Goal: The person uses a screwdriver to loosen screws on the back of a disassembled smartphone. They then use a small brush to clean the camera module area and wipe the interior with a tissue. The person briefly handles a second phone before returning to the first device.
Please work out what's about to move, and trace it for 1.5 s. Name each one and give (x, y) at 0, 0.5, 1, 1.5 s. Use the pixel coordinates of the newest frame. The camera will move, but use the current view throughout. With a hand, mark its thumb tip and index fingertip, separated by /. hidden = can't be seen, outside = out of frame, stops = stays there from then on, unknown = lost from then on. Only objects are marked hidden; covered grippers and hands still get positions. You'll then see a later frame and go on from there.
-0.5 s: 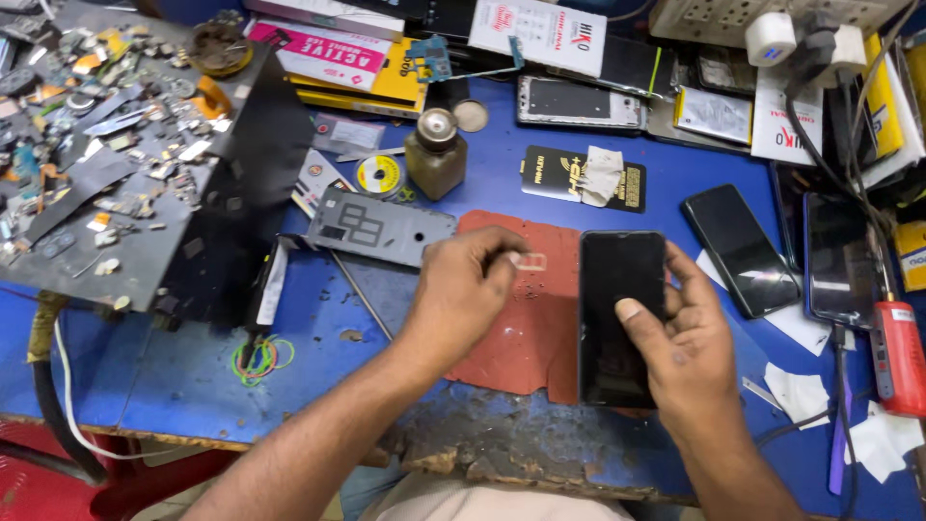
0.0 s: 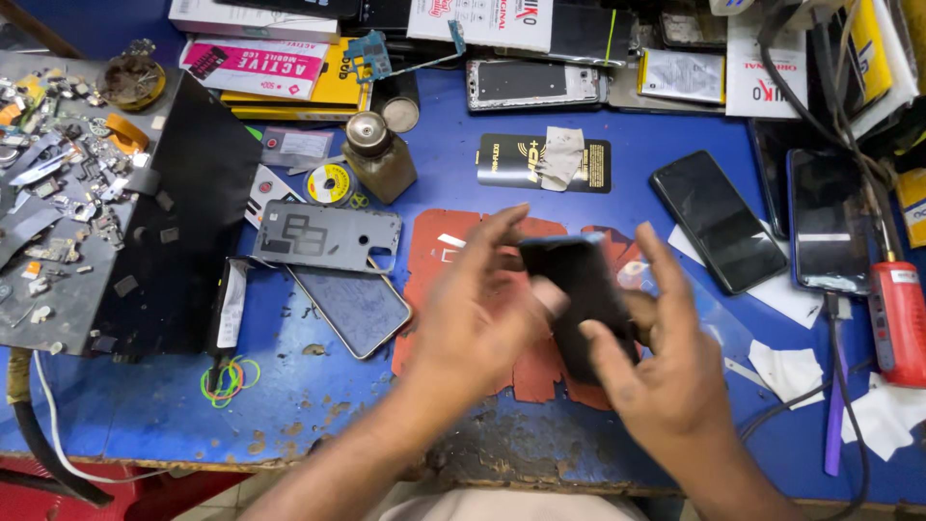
black smartphone with blue edge: (579, 307) (534, 311) (542, 313) (545, 316)
left hand: (541, 287)/(518, 230) (526, 291)/(488, 247) (534, 287)/(495, 249) (540, 296)/(499, 253)
right hand: (591, 333)/(648, 237) (611, 376)/(644, 300) stops

